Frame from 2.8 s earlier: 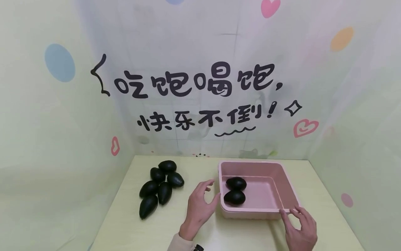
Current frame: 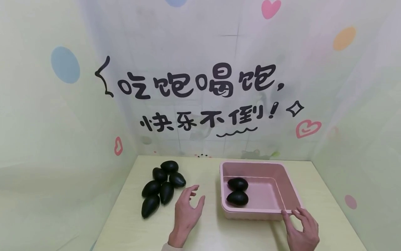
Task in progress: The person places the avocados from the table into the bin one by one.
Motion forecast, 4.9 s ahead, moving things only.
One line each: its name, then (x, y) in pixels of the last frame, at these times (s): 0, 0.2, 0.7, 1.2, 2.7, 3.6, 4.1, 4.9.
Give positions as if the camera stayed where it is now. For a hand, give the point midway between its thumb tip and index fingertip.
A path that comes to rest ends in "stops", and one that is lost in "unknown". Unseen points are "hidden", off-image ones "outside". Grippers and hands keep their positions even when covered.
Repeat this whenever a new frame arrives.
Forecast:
left hand: (197, 192) (195, 192) (189, 193) (186, 194) (171, 195) (162, 194) (155, 196) (150, 199)

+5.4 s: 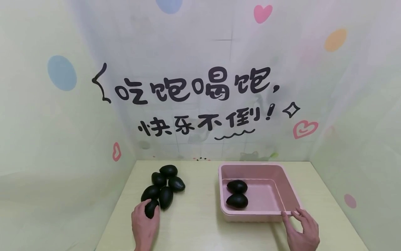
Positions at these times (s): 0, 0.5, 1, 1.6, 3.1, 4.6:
dark green avocado: (150, 209) (150, 209) (150, 209) (151, 209) (152, 205) (172, 194)
left hand: (149, 203) (147, 204) (147, 205) (147, 204) (149, 202) (169, 190)

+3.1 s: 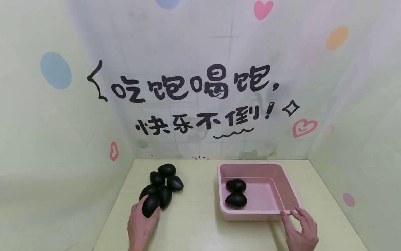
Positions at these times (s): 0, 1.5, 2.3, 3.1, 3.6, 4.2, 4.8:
dark green avocado: (150, 206) (170, 194) (174, 190) (178, 187) (181, 187) (189, 188) (192, 187)
left hand: (147, 201) (168, 190) (173, 187) (176, 184) (179, 183) (187, 185) (190, 183)

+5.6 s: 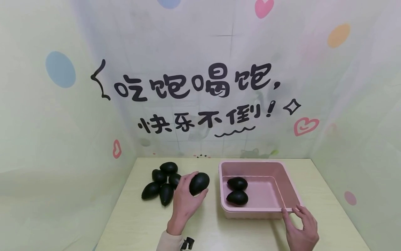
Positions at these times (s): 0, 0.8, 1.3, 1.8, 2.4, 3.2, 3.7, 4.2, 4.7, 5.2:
dark green avocado: (199, 183) (205, 182) (211, 178) (215, 176) (224, 177) (229, 177) (234, 180) (238, 181) (243, 198) (243, 198)
left hand: (198, 180) (204, 179) (209, 176) (213, 174) (221, 175) (227, 175) (232, 178) (236, 179) (233, 178) (229, 177)

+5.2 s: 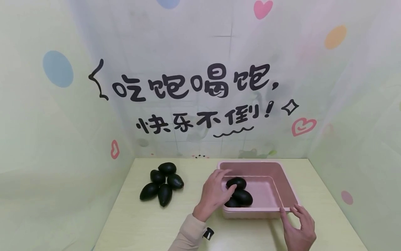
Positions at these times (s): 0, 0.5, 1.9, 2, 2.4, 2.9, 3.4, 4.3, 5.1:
left hand: (228, 178) (225, 179) (203, 183) (201, 183) (192, 183) (183, 183) (171, 183) (161, 186) (160, 187)

